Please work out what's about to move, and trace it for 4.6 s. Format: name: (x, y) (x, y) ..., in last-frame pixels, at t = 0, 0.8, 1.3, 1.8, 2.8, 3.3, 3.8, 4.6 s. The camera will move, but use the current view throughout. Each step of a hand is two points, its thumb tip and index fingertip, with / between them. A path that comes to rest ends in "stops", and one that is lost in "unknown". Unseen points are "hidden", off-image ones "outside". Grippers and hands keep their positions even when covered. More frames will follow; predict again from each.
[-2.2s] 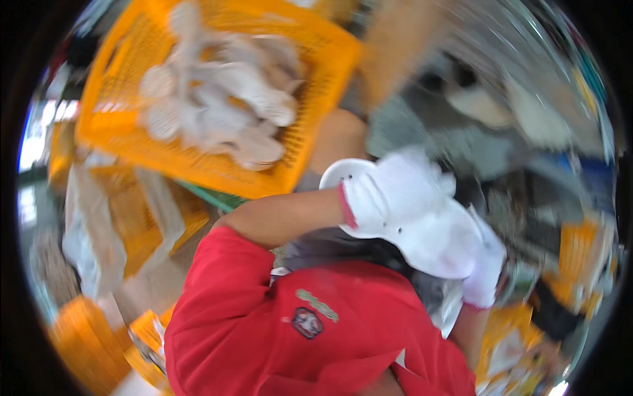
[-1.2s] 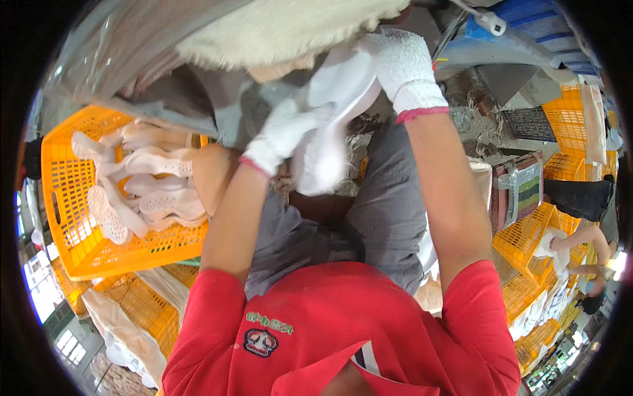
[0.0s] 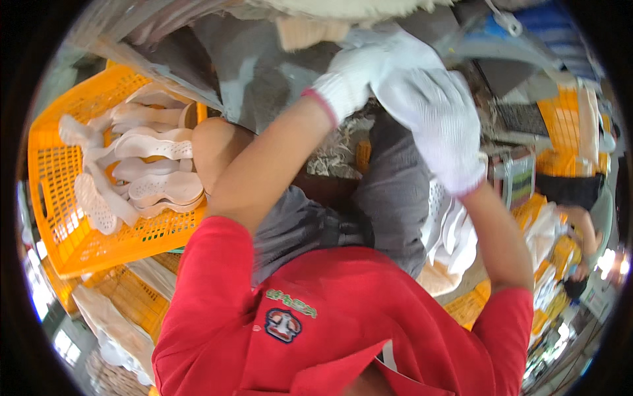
white perforated shoe sole: (404, 79) (355, 109) (341, 115) (327, 71) (360, 112) hidden hidden hidden
white perforated shoe sole: (148, 145) (148, 145) (148, 145) (148, 145) (148, 145) (142, 146) (368, 181) (361, 61)
left hand: (383, 46)/(387, 50) (329, 47)/(353, 54) (318, 44)/(348, 42) (287, 51)/(322, 40) (305, 49)/(322, 41) (155, 125)/(142, 142) (346, 200)/(348, 158) (314, 61)/(297, 61)
right hand: (413, 120)/(397, 86) (313, 85)/(316, 68) (319, 162)/(331, 103) (312, 107)/(331, 81) (373, 125)/(380, 102) (460, 227)/(472, 224) (448, 177)/(441, 150) (401, 46)/(396, 43)

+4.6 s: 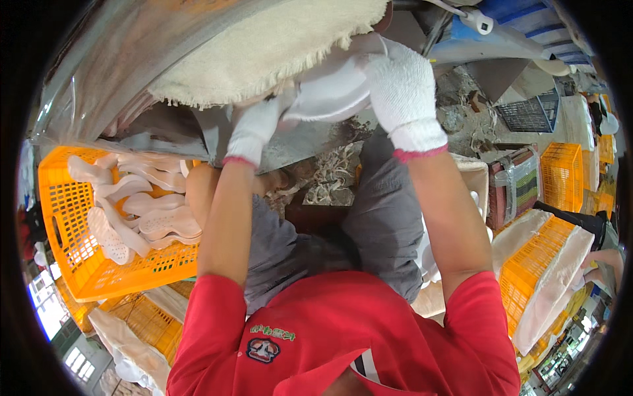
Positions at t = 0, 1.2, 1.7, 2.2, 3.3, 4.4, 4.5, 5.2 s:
white perforated shoe sole: (334, 91) (348, 60) (345, 140) (301, 147) (337, 162) (297, 101) (295, 97) (320, 140)
left hand: (294, 94)/(280, 95) (319, 68)/(324, 72) (347, 109)/(346, 95) (283, 94)/(319, 88) (282, 80)/(319, 76) (263, 90)/(293, 73) (262, 92)/(291, 75) (287, 75)/(307, 71)
right hand: (368, 71)/(364, 68) (366, 70)/(383, 49) (348, 65)/(356, 49) (330, 190)/(308, 158) (272, 130)/(279, 114) (275, 135)/(278, 110) (273, 131)/(274, 109) (288, 165)/(268, 123)

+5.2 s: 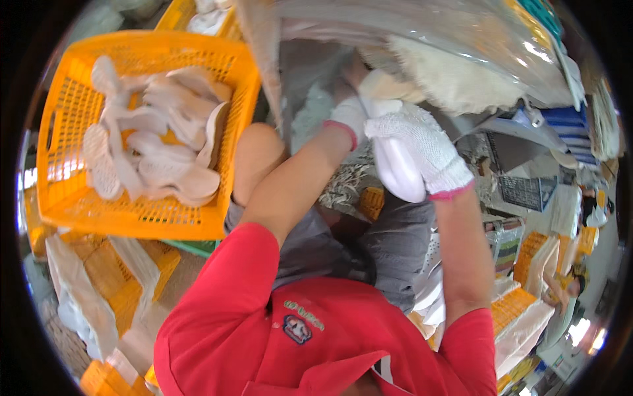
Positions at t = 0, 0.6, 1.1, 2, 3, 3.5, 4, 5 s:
white perforated shoe sole: (394, 153) (362, 170) (436, 249) (421, 293) hidden hidden hidden hidden
white perforated shoe sole: hidden hidden hidden (414, 339) (402, 315) (431, 303) (389, 302) (470, 279)
left hand: (374, 85)/(389, 90) (374, 109)/(377, 115) (373, 145)/(365, 151) (344, 135)/(336, 137) (351, 153)/(344, 148) (350, 155)/(349, 147) (206, 124)/(217, 124) (387, 255)/(423, 219)
right hand: (368, 163)/(364, 119) (385, 216)/(416, 180) (456, 243)/(458, 246) (421, 328)/(423, 330) (404, 307)/(414, 306) (425, 312)/(436, 308) (409, 302)/(419, 301) (451, 316)/(466, 306)

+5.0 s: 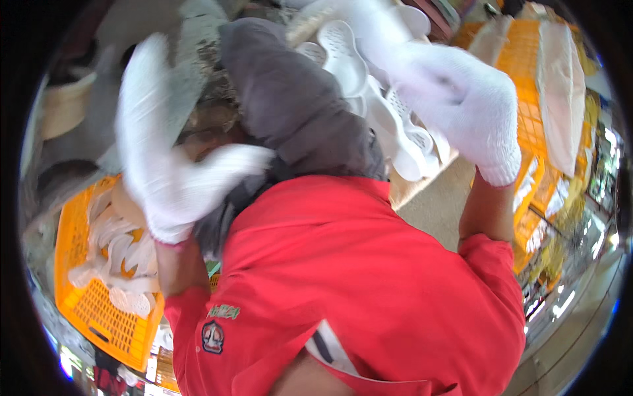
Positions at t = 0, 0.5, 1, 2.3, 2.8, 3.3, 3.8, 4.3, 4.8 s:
white perforated shoe sole: (381, 35) (178, 108) (155, 92) (157, 102) (199, 48) (389, 35) hidden hidden hidden
white perforated shoe sole: hidden (156, 250) (156, 250) (156, 250) (156, 250) (157, 245) (136, 263) (153, 56) (124, 29)
left hand: (215, 143)/(176, 90) (108, 116)/(131, 73) (139, 95)/(129, 94) (121, 94)/(126, 83) (133, 88)/(144, 89) (184, 213)/(186, 212) (166, 193)/(164, 196) (182, 38)/(187, 29) (135, 41)/(148, 38)
right hand: (421, 100)/(425, 69) (169, 116)/(173, 63) (175, 135)/(157, 138) (134, 99)/(133, 90) (229, 30)/(230, 29) (395, 51)/(397, 44) (184, 168)/(160, 151) (237, 76)/(245, 24) (144, 13)/outside

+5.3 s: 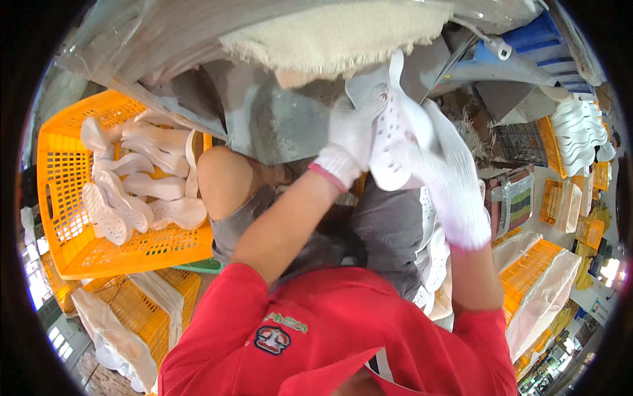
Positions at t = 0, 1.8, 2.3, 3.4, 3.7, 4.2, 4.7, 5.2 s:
white perforated shoe sole: (398, 129) (344, 160) (317, 144) (316, 110) (332, 169) (348, 173) (307, 159) (316, 176)
left hand: (380, 95)/(383, 95) (311, 80)/(343, 79) (308, 78)/(336, 78) (318, 81)/(333, 78) (319, 82)/(346, 76) (304, 90)/(336, 84) (279, 94)/(293, 77) (300, 104)/(319, 94)
right hand: (396, 127)/(419, 97) (317, 135)/(314, 109) (311, 194)/(338, 134) (301, 136)/(326, 111) (305, 146)/(313, 112) (369, 210)/(381, 180) (328, 186)/(348, 125) (348, 210)/(373, 153)

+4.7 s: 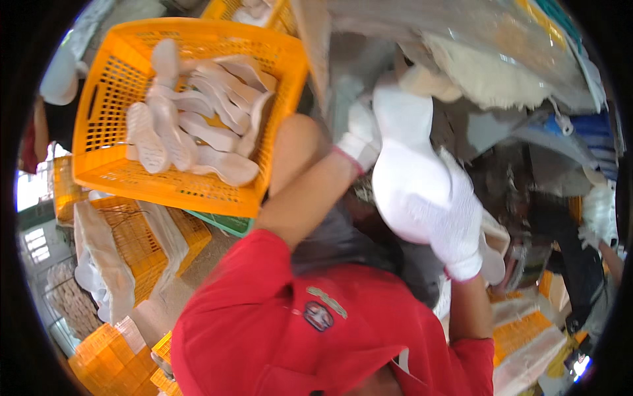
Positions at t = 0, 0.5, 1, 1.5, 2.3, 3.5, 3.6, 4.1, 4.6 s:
stack of white shoe soles: hidden hidden hidden (46, 113) (396, 253) (407, 177) (402, 173) (421, 161) (397, 169)
left hand: (379, 92)/(393, 83) (390, 109)/(408, 107) (81, 110)/(45, 134) unknown
right hand: (406, 189)/(439, 144) (415, 216)/(451, 175) (421, 200)/(442, 171) (418, 221)/(433, 187) (463, 223)/(441, 170) (451, 145)/(434, 132) (444, 140)/(428, 132) (442, 171)/(455, 143) (441, 137)/(434, 121)

